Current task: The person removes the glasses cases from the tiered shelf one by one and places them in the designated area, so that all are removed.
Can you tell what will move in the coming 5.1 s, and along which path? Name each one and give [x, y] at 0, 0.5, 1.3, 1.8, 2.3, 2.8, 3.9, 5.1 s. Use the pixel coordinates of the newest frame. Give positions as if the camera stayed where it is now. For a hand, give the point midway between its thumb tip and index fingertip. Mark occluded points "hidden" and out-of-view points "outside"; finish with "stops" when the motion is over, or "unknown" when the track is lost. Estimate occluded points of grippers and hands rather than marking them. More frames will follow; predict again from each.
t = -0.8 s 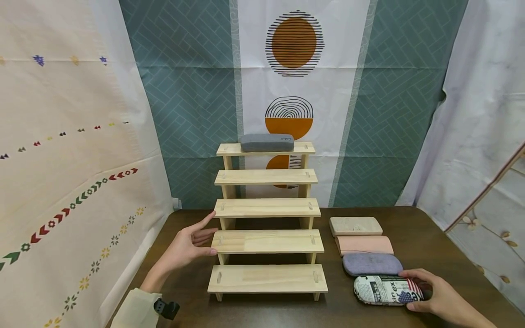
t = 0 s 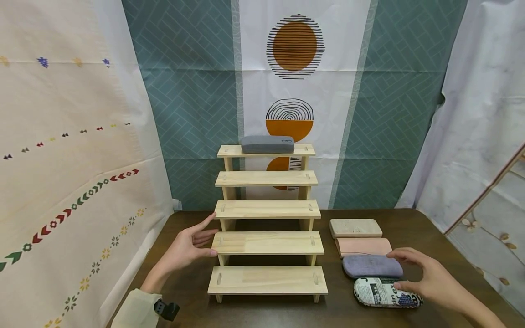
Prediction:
right hand: [388, 271] [357, 252] [315, 187] [293, 152] [280, 143] [281, 142] [279, 145] [283, 148]

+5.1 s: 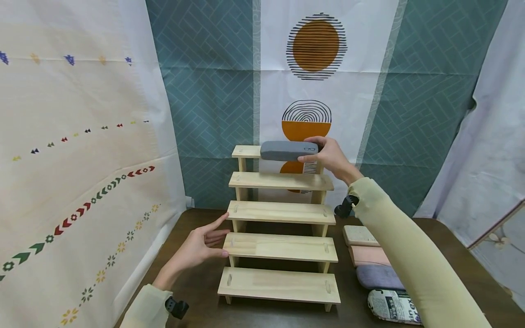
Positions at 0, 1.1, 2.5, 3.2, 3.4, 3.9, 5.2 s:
gray glasses case: [289, 151] [286, 163] [315, 210] [338, 228] [346, 233] [372, 240] [435, 260]
right hand: [299, 150] [298, 163] [328, 210] [351, 228] [360, 232] [386, 240] [447, 258]

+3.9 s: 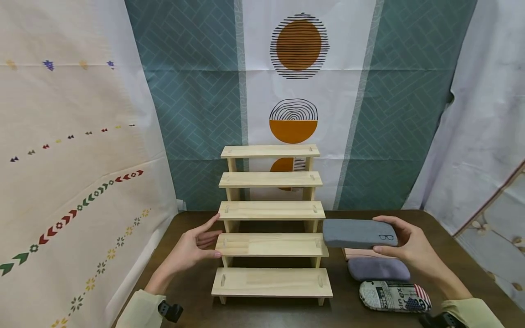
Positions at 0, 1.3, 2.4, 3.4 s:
gray glasses case: [359, 233] [420, 250] [448, 266] [450, 274]
right hand: [373, 233] [432, 247] [460, 262] [464, 277]

